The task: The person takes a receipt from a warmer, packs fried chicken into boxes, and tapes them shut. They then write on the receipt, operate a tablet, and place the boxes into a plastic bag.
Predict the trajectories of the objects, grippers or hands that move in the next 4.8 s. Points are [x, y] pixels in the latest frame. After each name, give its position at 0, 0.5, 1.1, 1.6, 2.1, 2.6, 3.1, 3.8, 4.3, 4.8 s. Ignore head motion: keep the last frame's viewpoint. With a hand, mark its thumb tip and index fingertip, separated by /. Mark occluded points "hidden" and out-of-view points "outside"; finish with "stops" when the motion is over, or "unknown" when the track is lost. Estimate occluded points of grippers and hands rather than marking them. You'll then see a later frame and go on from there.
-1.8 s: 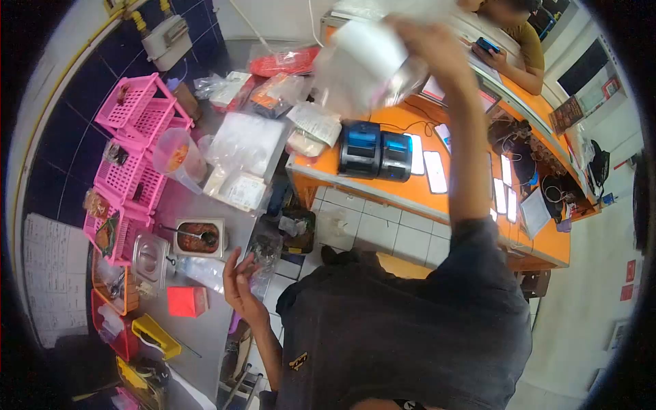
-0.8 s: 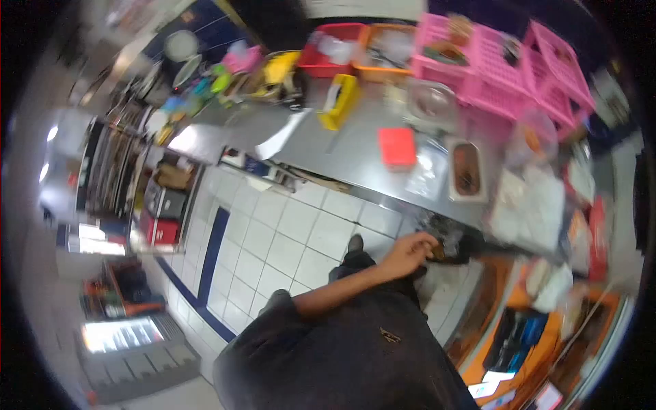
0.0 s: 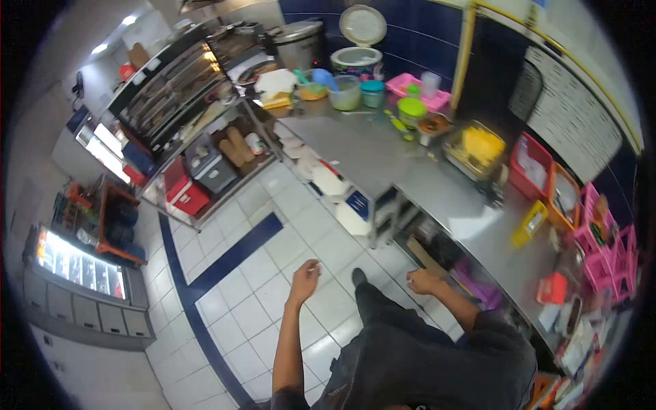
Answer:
left hand: [315, 270]/[316, 263] [275, 336]/[273, 342] [192, 190]/[195, 194] [196, 140]/[198, 140] [186, 130]/[181, 130] [176, 118]/[175, 120] [172, 114]/[172, 114] [166, 115]/[166, 115] [161, 118]/[159, 118] [179, 126]/[180, 125]
right hand: [407, 281]/[408, 278] [246, 194]/[249, 193] [224, 145]/[225, 146] [214, 115]/[215, 116] [190, 127]/[190, 129] [178, 119]/[178, 120] [176, 109]/[174, 116] [164, 108]/[162, 116] [164, 114]/[165, 122] [190, 106]/[191, 112]

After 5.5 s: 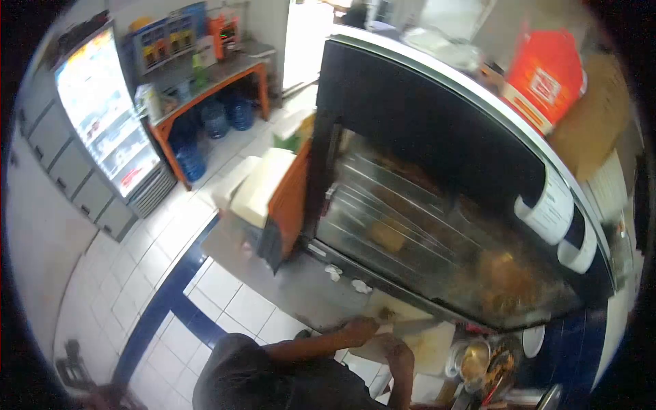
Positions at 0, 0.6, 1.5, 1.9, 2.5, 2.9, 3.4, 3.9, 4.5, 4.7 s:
white and yellow takeaway box: hidden [304, 86] [282, 55] [259, 192] outside outside outside outside stops
left hand: [372, 336]/[372, 323] [289, 100]/[288, 96] [253, 69]/[260, 63] [173, 204]/[192, 167] outside outside outside unknown
right hand: [391, 344]/[392, 341] [265, 173]/[268, 156] [258, 135]/[274, 118] [225, 299]/[304, 326] outside outside unknown

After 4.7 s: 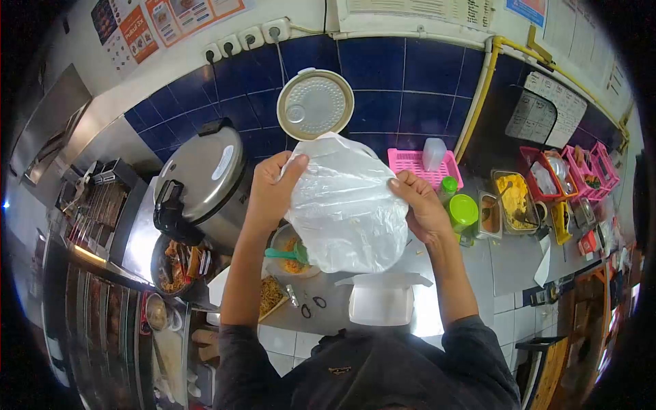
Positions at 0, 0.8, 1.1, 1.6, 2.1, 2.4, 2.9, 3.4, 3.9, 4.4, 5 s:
white plastic sheet: [345, 205] [477, 367] outside outside outside outside [385, 385] [367, 361] [358, 358] [354, 364] [349, 366]
left hand: [309, 159]/[315, 170] [481, 370]/[504, 348] outside/[432, 409] outside outside outside [380, 366]/[379, 366] [367, 336]/[367, 345] [337, 333]/[339, 318] [330, 352]/[346, 342] [336, 334]/[336, 332]
right hand: [392, 181]/[390, 183] [487, 388]/[483, 378] outside outside outside outside outside/[411, 405] [376, 378]/[392, 372] [396, 374]/[399, 369] [382, 389]/[385, 382] [389, 384]/[399, 376]

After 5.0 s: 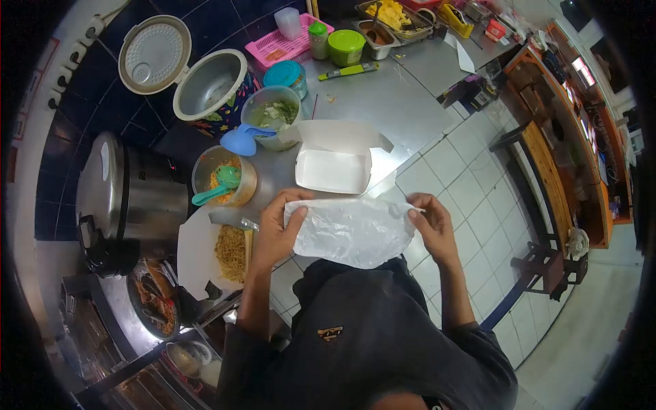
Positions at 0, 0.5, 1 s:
white plastic sheet: [352, 231] [344, 214] [345, 201]
left hand: [305, 205]/[304, 202] [303, 191]/[307, 194] [301, 182]/[304, 184]
right hand: [407, 215]/[408, 201] [386, 198]/[380, 199] [385, 187]/[382, 188]

